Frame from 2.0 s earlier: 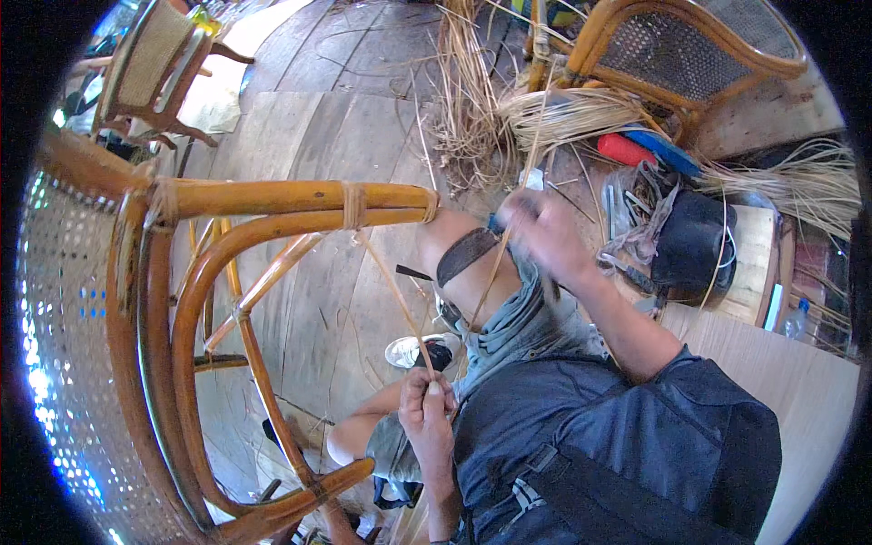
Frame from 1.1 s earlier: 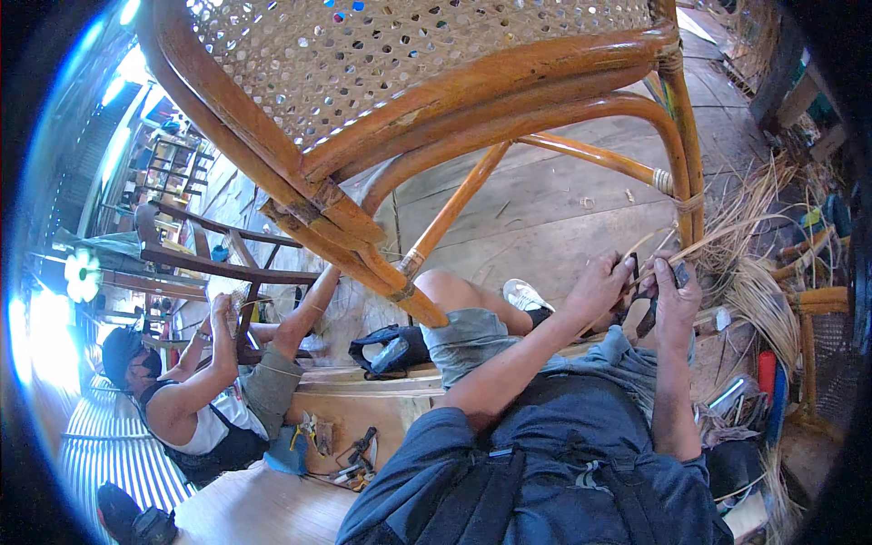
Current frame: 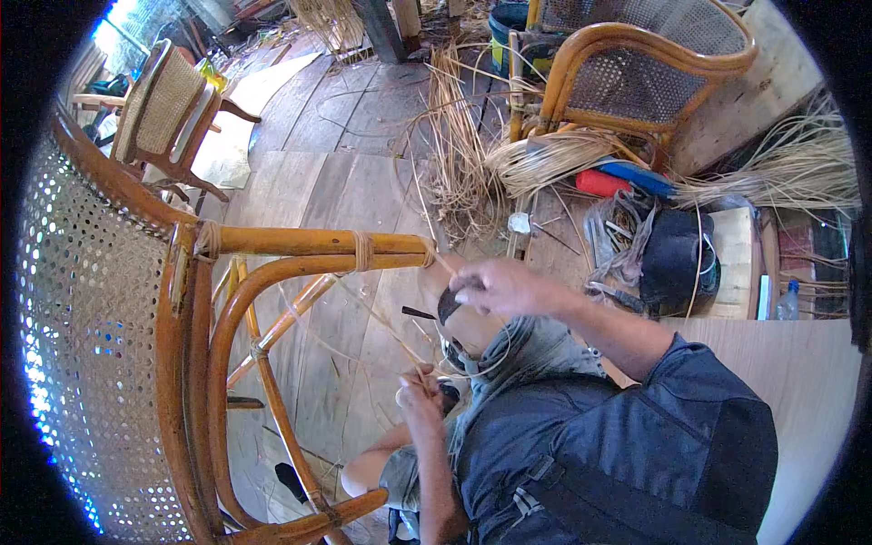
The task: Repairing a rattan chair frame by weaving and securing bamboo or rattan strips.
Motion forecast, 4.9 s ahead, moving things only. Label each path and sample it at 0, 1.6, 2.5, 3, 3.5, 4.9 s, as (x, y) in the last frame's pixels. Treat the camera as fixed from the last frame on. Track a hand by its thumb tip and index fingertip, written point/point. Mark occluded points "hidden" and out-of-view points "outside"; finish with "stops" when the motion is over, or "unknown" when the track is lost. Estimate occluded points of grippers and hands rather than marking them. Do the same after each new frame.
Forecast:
knife with dark blue handle: (467, 285) (708, 92) (572, 188) (477, 242) (455, 222) (467, 227)
long thin rattan strip: (443, 327) (702, 94) (687, 228) stops
left hand: (398, 373)/(429, 371) (438, 388)/(429, 386) (474, 435)/(470, 438) (461, 418)/(464, 422) (459, 420)/(465, 426) (450, 403)/(450, 404)
right hand: (462, 289)/(462, 284) (703, 41)/(705, 49) (569, 131)/(565, 132) (478, 210)/(477, 213) (459, 193)/(462, 194) (471, 193)/(478, 187)

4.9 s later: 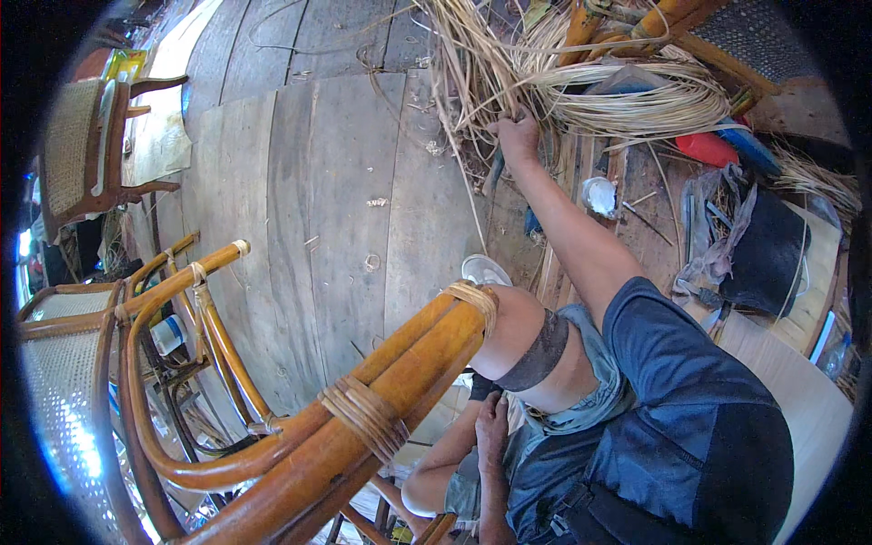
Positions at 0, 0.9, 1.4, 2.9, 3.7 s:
knife with dark blue handle: (495, 169) (555, 338) (595, 250) (590, 255) (513, 201)
long thin rattan strip: hidden (557, 241) (515, 257) (553, 216) (489, 273)
left hand: (501, 402)/(499, 396) (552, 369)/(540, 335) (544, 342)/(549, 327) (568, 351)/(576, 335) (488, 439)/(499, 422)
right hand: (495, 120)/(504, 108) (578, 318)/(578, 301) (565, 199)/(552, 206) (542, 193)/(539, 203) (485, 157)/(483, 170)

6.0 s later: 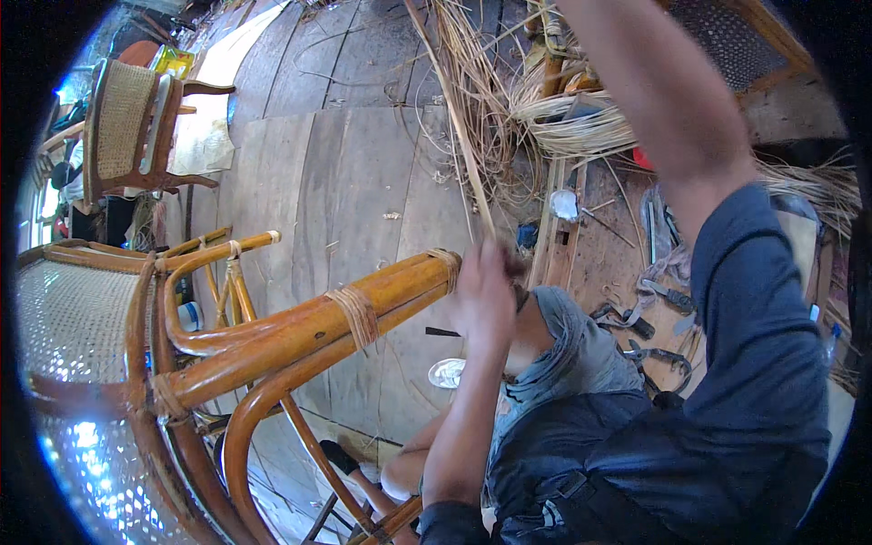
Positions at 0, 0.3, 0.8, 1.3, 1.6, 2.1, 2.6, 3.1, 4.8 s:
knife with dark blue handle: hidden (505, 156) (549, 196) (509, 182) (513, 179) (498, 199) (489, 197) (510, 189) hidden
long thin rattan strip: (466, 150) hidden hidden hidden hidden hidden hidden hidden (488, 192)
left hand: (500, 259)/(503, 255) (541, 214)/(541, 208) (551, 245)/(546, 241) (533, 225)/(527, 227) (529, 225)/(525, 227) (532, 233)/(528, 237) (522, 234)/(518, 233) (533, 224)/(522, 225) (503, 229)/(513, 234)
right hand: outside (454, 110)/(455, 121) (534, 160)/(536, 167) (484, 141)/(483, 139) (478, 137)/(479, 137) (495, 163)/(493, 164) (487, 161)/(485, 157) (488, 143)/(489, 140) (492, 150)/(488, 159)

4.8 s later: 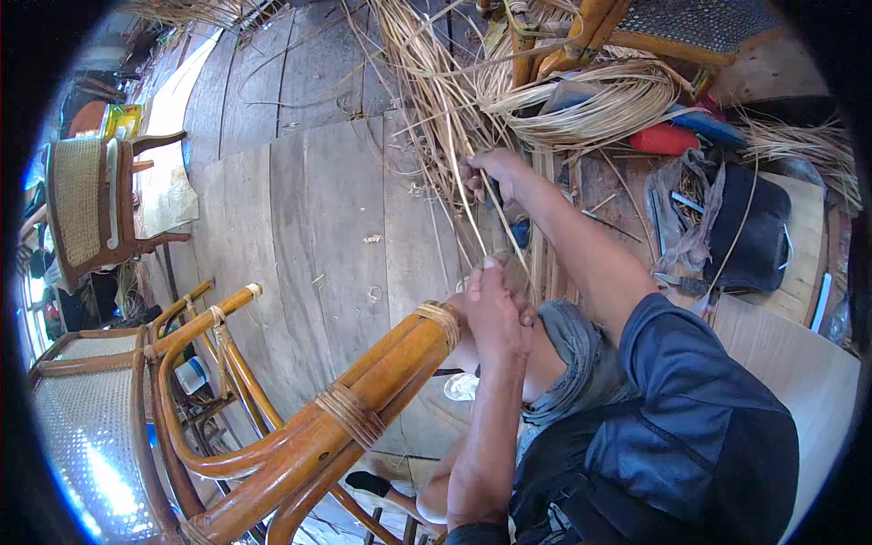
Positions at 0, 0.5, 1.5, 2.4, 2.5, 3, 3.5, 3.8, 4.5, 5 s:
knife with dark blue handle: hidden hidden hidden (518, 230) (550, 275) (546, 521) (542, 393) (570, 500) (593, 287) (548, 330)
long thin rattan strip: (467, 211) (466, 213) (476, 243) (487, 368) (514, 406) (508, 508) (514, 507) (644, 510) (498, 361) (500, 339)
left hand: (493, 261)/(505, 263) (474, 263)/(493, 273) (475, 329)/(498, 338) outside/(449, 536) outside/(450, 538) (531, 535)/(540, 514) outside (494, 524)/(503, 515) (503, 395)/(514, 390) (502, 373)/(505, 361)
right hand: (463, 156)/(461, 167) (463, 155)/(461, 165) (454, 143)/(452, 144) (480, 175)/(475, 180) (493, 203)/(485, 205) (516, 535)/(481, 513) (496, 194)/(482, 240) (519, 478)/(494, 460) (545, 263)/(550, 256) (546, 350)/(543, 328)

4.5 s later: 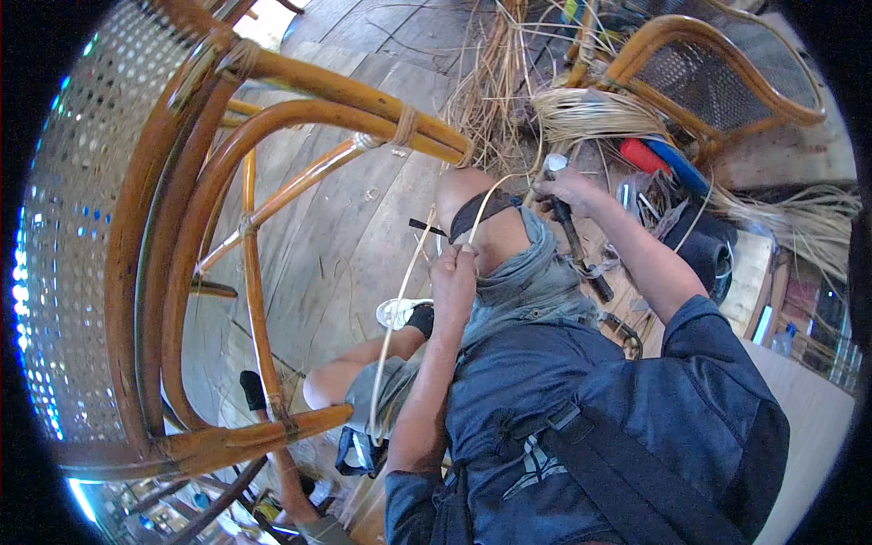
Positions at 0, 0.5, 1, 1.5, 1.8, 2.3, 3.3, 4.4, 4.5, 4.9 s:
knife with dark blue handle: (563, 221) (525, 209) (502, 211) (499, 218) (503, 212) (496, 215) (504, 211) (597, 285) stops
long thin rattan strip: (477, 218) (486, 202) (485, 199) (467, 267) (463, 299) (452, 284) (462, 271) (286, 384) (291, 356) (350, 332)
left hand: (466, 251)/(474, 260) (475, 228)/(478, 232) (476, 226)/(475, 230) (444, 354)/(449, 353) (431, 424)/(432, 422) (414, 453)/(406, 438) (439, 334)/(437, 355) (254, 513)/(278, 502) (272, 457)/(300, 450) (388, 365)/(380, 351)
right hand: (534, 186)/(538, 189) (520, 215)/(520, 211) (496, 220)/(510, 210) (500, 224)/(514, 216) (501, 219)/(516, 213) (494, 221)/(509, 215) (494, 218)/(512, 213) (568, 204)/(570, 199) (578, 225)/(584, 223) (559, 243)/(555, 242)

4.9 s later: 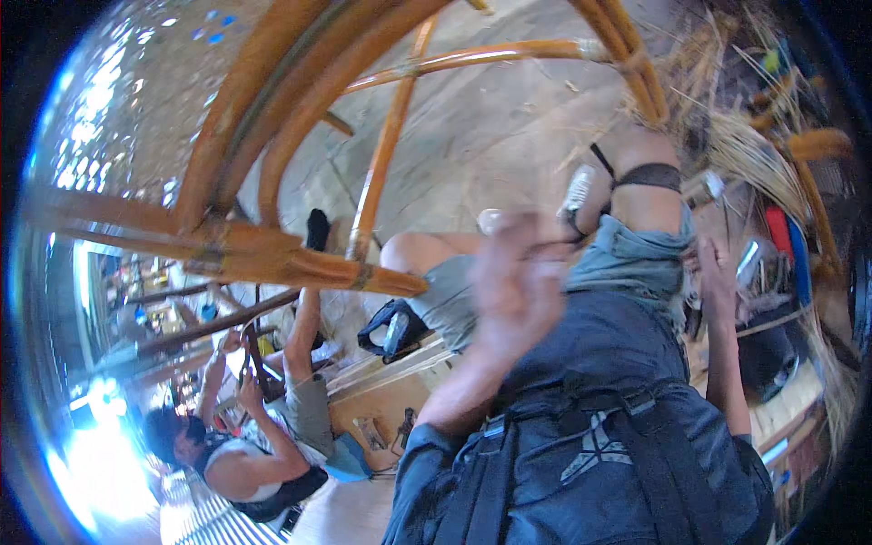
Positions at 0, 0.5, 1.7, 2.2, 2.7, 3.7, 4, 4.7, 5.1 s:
long thin rattan strip: (510, 205) (614, 222) (619, 168) (558, 137) (624, 201) (616, 180) (636, 179) (660, 176) (666, 174)
small dark cutters: hidden hidden hidden hidden hidden (704, 285) (717, 293) (846, 332) (773, 253)
crumpled grey plastic bag: (758, 286) (758, 286) (758, 286) (758, 286) (758, 286) (758, 286) (758, 286) (776, 283) (769, 273)
left hand: (544, 255)/(544, 237) (429, 281)/(437, 280) (398, 177)/(409, 182) (433, 185)/(425, 170) (575, 265)/(590, 271) (574, 223)/(578, 235) (597, 226)/(596, 233) (620, 221)/(624, 223) (641, 215)/(646, 214)

